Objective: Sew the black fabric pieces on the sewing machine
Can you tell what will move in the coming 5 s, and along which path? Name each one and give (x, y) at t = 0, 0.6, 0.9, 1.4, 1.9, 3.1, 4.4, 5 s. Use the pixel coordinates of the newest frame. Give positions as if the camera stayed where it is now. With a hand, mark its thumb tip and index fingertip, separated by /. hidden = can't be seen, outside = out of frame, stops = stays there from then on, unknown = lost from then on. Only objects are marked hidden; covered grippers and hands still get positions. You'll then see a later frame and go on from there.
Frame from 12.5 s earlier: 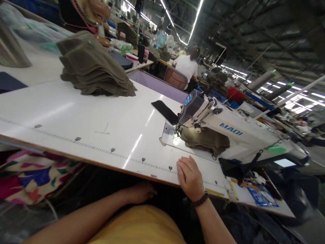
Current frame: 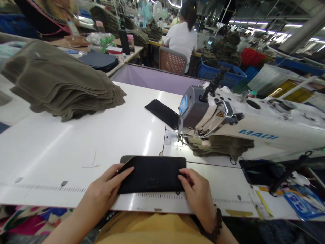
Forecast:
black fabric piece with olive reverse: (153, 174) (153, 173) (153, 173) (154, 174) (154, 175) (150, 173) (166, 143) (172, 137)
left hand: (122, 179)/(131, 167) (126, 175)/(130, 164) (127, 176)/(130, 164) (125, 171)/(128, 165) (124, 171)/(128, 165) (156, 174)/(158, 162) (172, 149)/(174, 142) (175, 144)/(177, 138)
right hand: (183, 175)/(179, 173) (183, 173)/(178, 170) (182, 172)/(179, 168) (181, 172)/(179, 166) (180, 172)/(180, 167) (157, 183)/(157, 164) (179, 166)/(174, 164) (181, 157)/(180, 152)

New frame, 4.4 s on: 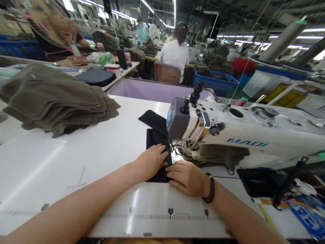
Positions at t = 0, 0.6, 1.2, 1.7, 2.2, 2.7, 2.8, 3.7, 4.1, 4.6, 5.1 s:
black fabric piece with olive reverse: (158, 155) (165, 148) (165, 147) (165, 146) (163, 145) (161, 141) (161, 139) (157, 134) (141, 159) (144, 160) (142, 162)
left hand: (165, 161)/(167, 153) (169, 155)/(171, 149) (168, 154)/(169, 150) (168, 153)/(167, 151) (168, 165)/(168, 165) (168, 159)/(171, 158) (168, 157)/(171, 156) (168, 156)/(169, 152) (172, 168)/(167, 162) (173, 176)/(172, 162) (167, 176)/(170, 177)
right hand: (170, 181)/(166, 179) (175, 170)/(173, 164) (174, 169)/(173, 162) (174, 167)/(172, 162) (174, 170)/(174, 169) (175, 165)/(173, 160) (175, 164)/(173, 158) (175, 163)/(173, 158) (179, 163)/(172, 158) (181, 164)/(174, 161) (181, 175)/(177, 177)

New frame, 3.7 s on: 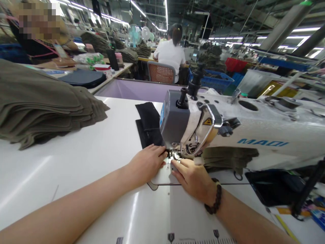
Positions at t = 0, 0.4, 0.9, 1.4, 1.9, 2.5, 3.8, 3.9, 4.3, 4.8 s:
black fabric piece with olive reverse: (151, 138) (133, 169) (137, 170) (134, 173) (136, 161) (138, 148) hidden hidden (157, 167) (160, 154)
left hand: (165, 163)/(167, 157) (170, 178)/(165, 170) (172, 188)/(170, 170) (165, 188)/(168, 189) (161, 176)/(169, 171) (161, 163)/(170, 157) unknown
right hand: (174, 172)/(171, 164) (179, 170)/(170, 165) (181, 172)/(172, 168) (181, 186)/(177, 189) (181, 176)/(175, 174) (181, 174)/(173, 168) (181, 175)/(172, 169) (181, 175)/(172, 169) (181, 177)/(174, 175) (179, 174)/(175, 175)

